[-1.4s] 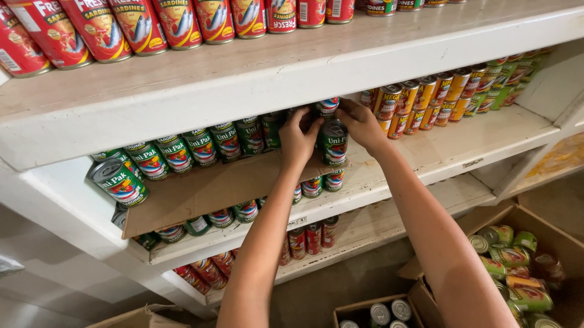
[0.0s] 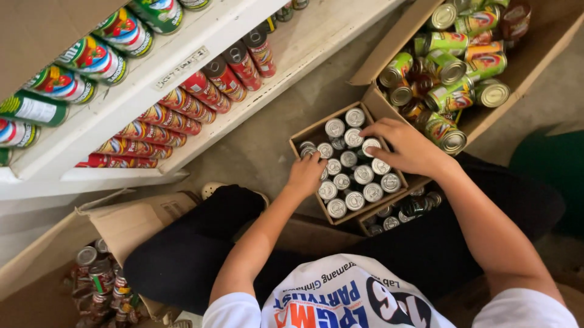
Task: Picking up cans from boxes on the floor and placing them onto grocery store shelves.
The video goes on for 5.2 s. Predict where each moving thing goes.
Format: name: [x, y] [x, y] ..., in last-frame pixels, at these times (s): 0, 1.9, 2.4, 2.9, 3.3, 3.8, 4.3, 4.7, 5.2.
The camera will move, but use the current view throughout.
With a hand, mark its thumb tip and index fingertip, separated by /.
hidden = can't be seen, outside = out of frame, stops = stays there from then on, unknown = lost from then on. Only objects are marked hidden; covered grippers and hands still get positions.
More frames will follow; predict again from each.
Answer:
green Uni-Pak sardine can: hidden hidden [306, 153] [307, 147] [307, 120] [326, 104] [315, 109] [295, 62] outside
left hand: [315, 180]/[324, 164] [309, 165]/[311, 149] [305, 170]/[312, 150] [307, 160]/[307, 136] [295, 115]/[291, 98] [310, 116]/[303, 83] [298, 115]/[294, 85] [296, 101]/[273, 53] outside

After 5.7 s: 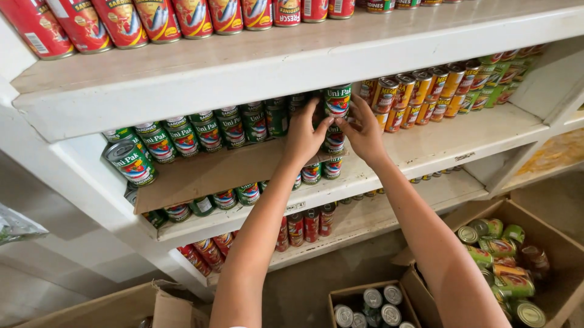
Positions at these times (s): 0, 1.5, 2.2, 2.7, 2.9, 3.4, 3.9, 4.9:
green Uni-Pak sardine can: hidden hidden hidden hidden hidden [370, 287] [384, 266] [305, 119]
left hand: [333, 118]/[320, 98] [333, 135]/[322, 120] [353, 291]/[353, 282] [353, 321]/[357, 295] [352, 308]/[358, 288] [358, 293]/[369, 263] [370, 272]/[364, 252] [311, 135]/[288, 116]
right hand: [338, 119]/[352, 92] [342, 126]/[356, 98] [399, 294]/[395, 278] outside/[383, 326] outside/[380, 318] [391, 300]/[376, 285] [386, 294]/[398, 264] [310, 167]/[314, 146]

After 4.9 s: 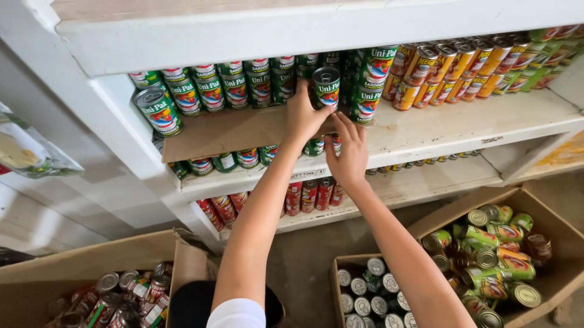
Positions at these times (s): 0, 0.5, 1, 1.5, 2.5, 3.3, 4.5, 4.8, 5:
green Uni-Pak sardine can: [326, 88] [324, 87] [327, 92] [323, 94] hidden [359, 97] stops
left hand: [334, 103]/[313, 81] [329, 105]/[309, 83] [330, 110]/[311, 86] [328, 113]/[305, 89] [354, 281]/[361, 272] [360, 296]/[372, 287] [404, 274]/[397, 225] stops
right hand: [330, 136]/[338, 114] [323, 143]/[327, 123] [324, 144]/[329, 124] [353, 180]/[355, 163] outside/[400, 311] [398, 314]/[392, 280] [427, 270]/[408, 249] [428, 269]/[400, 254] [429, 270]/[401, 252]

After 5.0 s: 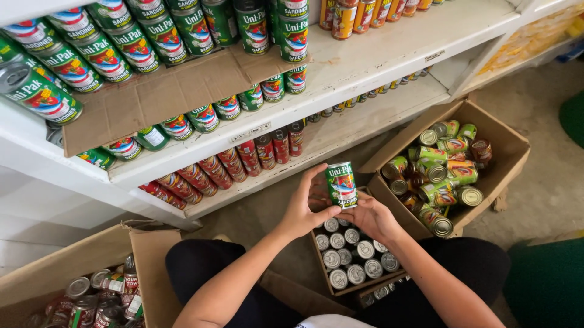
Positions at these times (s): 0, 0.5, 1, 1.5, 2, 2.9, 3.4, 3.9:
green Uni-Pak sardine can: [342, 186] [311, 166] [221, 12] outside [235, 5] [242, 5] [241, 3] hidden
left hand: [338, 210]/[325, 165] [313, 179]/[305, 161] [230, 22]/[205, 4] outside [244, 3]/outside [245, 25]/[223, 13] [245, 31]/[219, 14] [353, 195]/[351, 195]
right hand: [360, 200]/[336, 189] [332, 182]/[325, 159] [248, 71]/[251, 42] [243, 55]/[252, 27] [244, 55]/[255, 23] [243, 58]/[256, 20] [252, 82]/[252, 41] [354, 205]/[344, 196]

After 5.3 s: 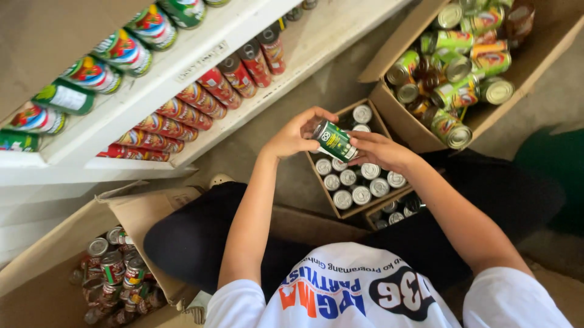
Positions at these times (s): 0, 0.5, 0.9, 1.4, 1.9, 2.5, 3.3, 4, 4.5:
green Uni-Pak sardine can: [335, 141] [338, 122] [335, 124] [343, 117] [348, 111] [341, 113] [302, 101] outside outside
left hand: [318, 147]/[334, 121] [325, 125]/[329, 106] [326, 119]/[327, 107] [322, 120]/[319, 94] [317, 109]/[316, 102] [320, 119]/[318, 107] [309, 108]/[299, 86] outside outside
right hand: [353, 140]/[341, 136] [338, 144]/[354, 118] [336, 146]/[354, 120] [340, 145]/[349, 108] [357, 128]/[350, 107] [339, 140]/[346, 105] [305, 136]/[313, 85] outside outside

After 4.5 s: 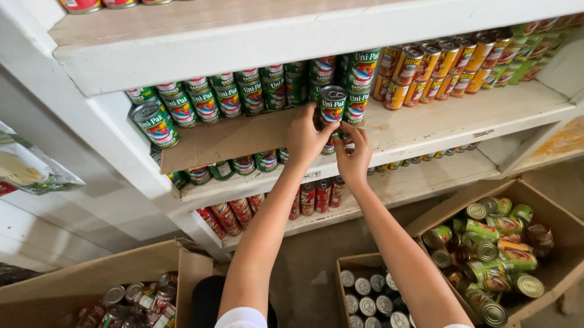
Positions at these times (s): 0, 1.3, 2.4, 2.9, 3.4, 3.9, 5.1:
green Uni-Pak sardine can: [332, 107] hidden hidden hidden [336, 120] stops
green Uni-Pak sardine can: hidden hidden [390, 309] [401, 275] [396, 265] [375, 226] [340, 78]
left hand: [339, 122]/[319, 105] [375, 264]/[373, 252] [385, 308]/[380, 289] [385, 260]/[403, 247] [387, 274]/[390, 265] [382, 246]/[372, 220] [345, 91]/[326, 73]
right hand: [336, 138]/[341, 122] [387, 251]/[383, 241] [417, 316]/[414, 290] [411, 300]/[402, 275] [399, 292]/[403, 268] [380, 253]/[392, 229] [346, 114]/[351, 101]

